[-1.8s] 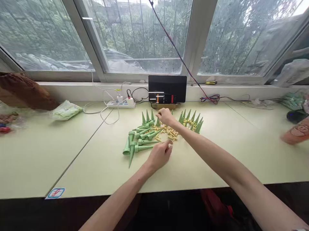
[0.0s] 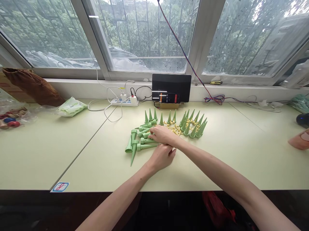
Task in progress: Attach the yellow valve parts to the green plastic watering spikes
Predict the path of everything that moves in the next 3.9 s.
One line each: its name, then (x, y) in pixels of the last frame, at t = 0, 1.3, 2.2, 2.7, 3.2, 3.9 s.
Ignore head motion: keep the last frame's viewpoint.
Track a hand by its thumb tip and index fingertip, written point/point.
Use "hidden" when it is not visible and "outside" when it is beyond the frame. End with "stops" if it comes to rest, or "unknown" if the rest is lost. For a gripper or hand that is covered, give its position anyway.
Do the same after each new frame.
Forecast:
green plastic watering spike: (152, 135) (157, 131) (164, 131) (162, 130) (164, 131) (165, 131)
left hand: (173, 150)/(171, 157) (171, 149)/(169, 154) (171, 138)/(170, 135) (169, 136)/(166, 134) (170, 138)/(168, 134) (171, 138)/(169, 134)
right hand: (149, 136)/(153, 138) (164, 131)/(161, 133) (170, 140)/(167, 138) (172, 136)/(168, 133) (169, 136)/(166, 127) (166, 138)/(161, 130)

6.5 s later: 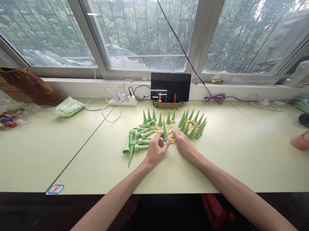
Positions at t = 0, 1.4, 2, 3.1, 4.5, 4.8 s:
right hand: (178, 139)/(169, 133) (175, 136)/(172, 139) (172, 135)/(170, 134) (171, 135)/(169, 134) (171, 135)/(171, 139) (171, 135)/(171, 139)

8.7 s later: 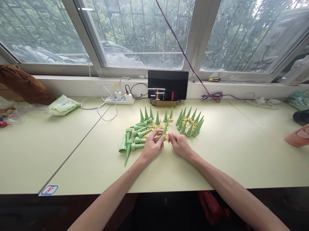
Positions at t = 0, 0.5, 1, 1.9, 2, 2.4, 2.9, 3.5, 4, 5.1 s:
right hand: (169, 134)/(170, 143) (166, 137)/(166, 135) (167, 137)/(166, 136) (167, 138)/(167, 139) (167, 138)/(167, 139) (167, 138)/(167, 139) (167, 138)/(167, 141) (167, 137)/(168, 141) (168, 135)/(170, 141) (168, 134)/(168, 133)

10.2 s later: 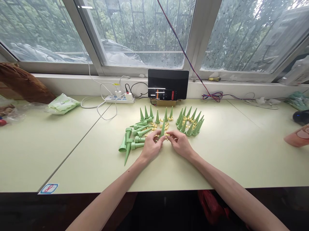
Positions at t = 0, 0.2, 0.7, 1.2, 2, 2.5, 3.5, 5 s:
right hand: (167, 136)/(165, 135) (167, 135)/(165, 136) (168, 136)/(168, 141) (168, 135)/(167, 140) (167, 136)/(167, 137) (168, 137)/(166, 138) (169, 133)/(169, 135) (169, 134)/(167, 133)

